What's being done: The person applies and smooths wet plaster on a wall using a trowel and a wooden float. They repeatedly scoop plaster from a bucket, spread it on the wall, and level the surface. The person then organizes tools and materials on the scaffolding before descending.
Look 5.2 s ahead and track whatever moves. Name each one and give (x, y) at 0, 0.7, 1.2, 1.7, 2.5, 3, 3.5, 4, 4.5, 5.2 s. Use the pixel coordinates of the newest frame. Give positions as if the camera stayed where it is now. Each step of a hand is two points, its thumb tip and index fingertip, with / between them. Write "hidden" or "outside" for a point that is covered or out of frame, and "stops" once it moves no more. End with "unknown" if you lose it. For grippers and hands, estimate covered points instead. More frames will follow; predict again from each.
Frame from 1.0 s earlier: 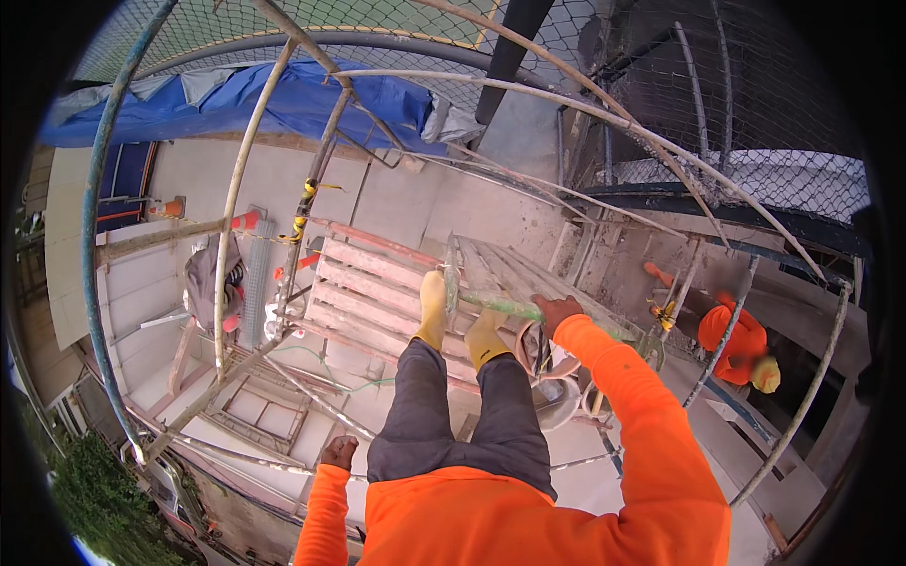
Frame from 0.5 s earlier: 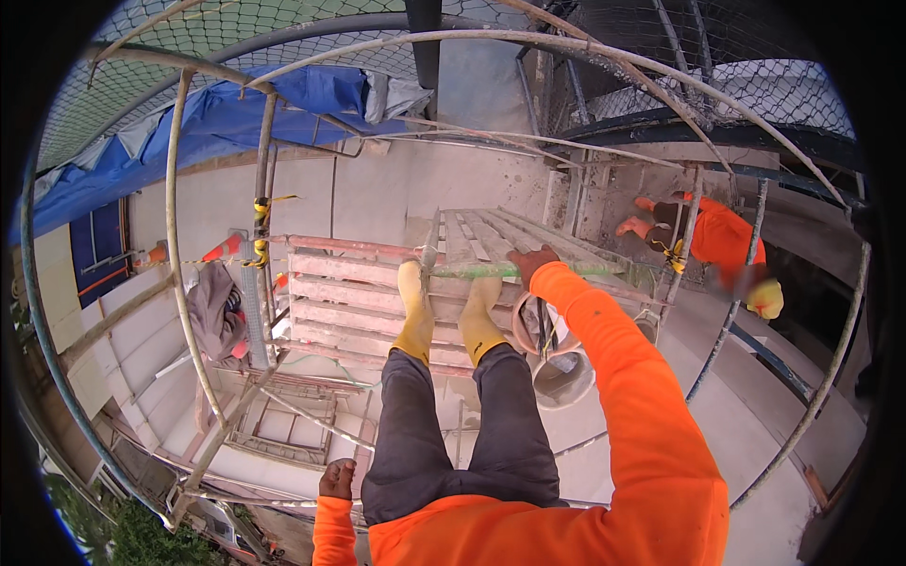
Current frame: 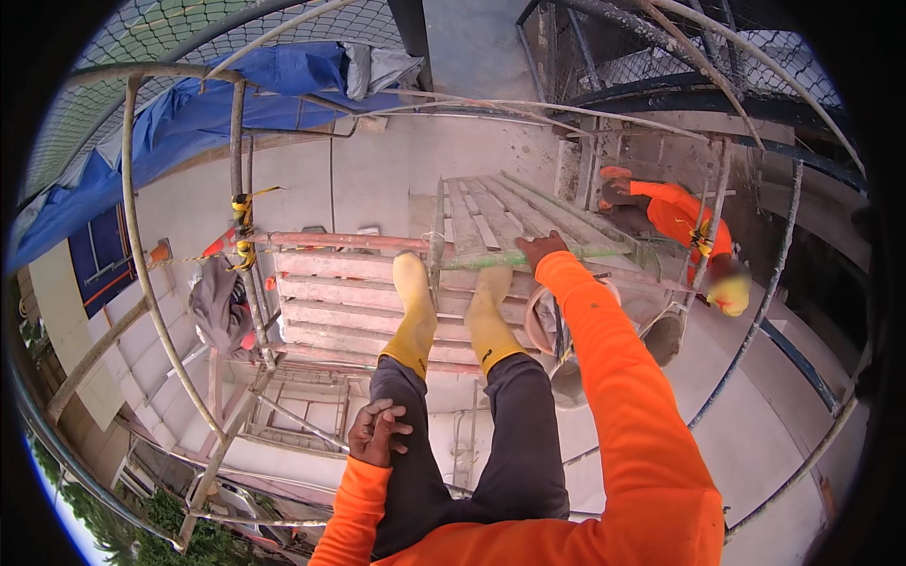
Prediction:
slatted metal scaffold plank with green end: (512, 222) (503, 218) (494, 221) (491, 215) (186, 220) stops
left hand: (384, 417)/(384, 406) (422, 410)/(420, 400) (427, 412)/(424, 401) (423, 410)/(420, 398) (418, 408)/(416, 393) (372, 394)/(369, 390) (334, 417)/(329, 411) (353, 459)/(352, 454) (381, 466)/(382, 461) (298, 301)/(290, 301)
right hand: (537, 262)/(524, 246) (521, 252)/(511, 238) (515, 254)/(503, 239) (509, 246)/(498, 227) (450, 245)/(445, 233) (563, 347)/(568, 324) (601, 370)/(608, 340) (631, 297)/(632, 264) (573, 296)/(574, 246) (622, 402)/(637, 383)

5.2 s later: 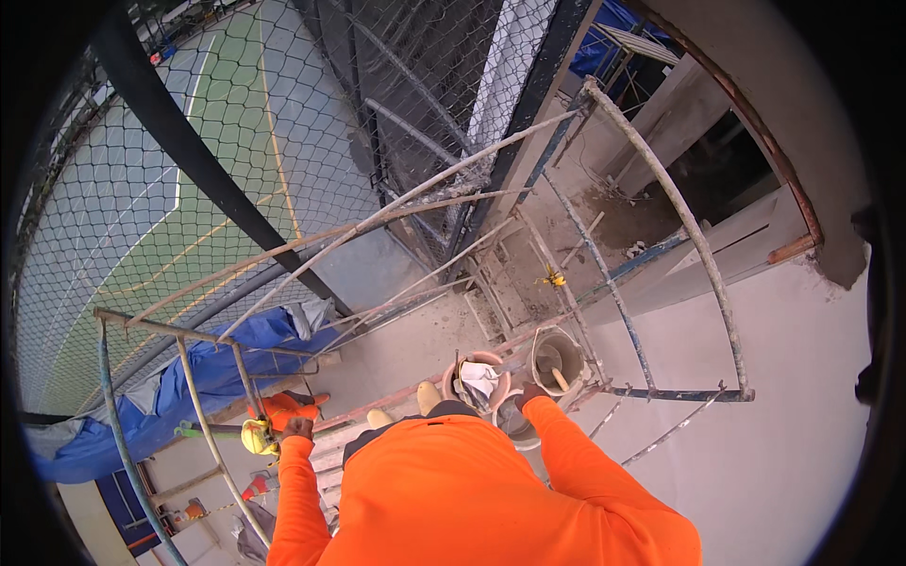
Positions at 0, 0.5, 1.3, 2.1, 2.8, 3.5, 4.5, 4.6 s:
left hand: (310, 417)/(308, 422) (346, 440)/(340, 444) (380, 493)/(385, 501) (370, 484)/(371, 492) (337, 486)/(336, 491) (353, 446)/(349, 451) (360, 486)/(363, 493) (360, 488)/(363, 495)
right hand: (513, 399)/(522, 384) (517, 368)/(517, 356) (428, 343)/(416, 331) (436, 353)/(427, 340) (483, 414)/(488, 400) (502, 395)/(505, 376) (463, 354)/(458, 340) (468, 351)/(465, 334)

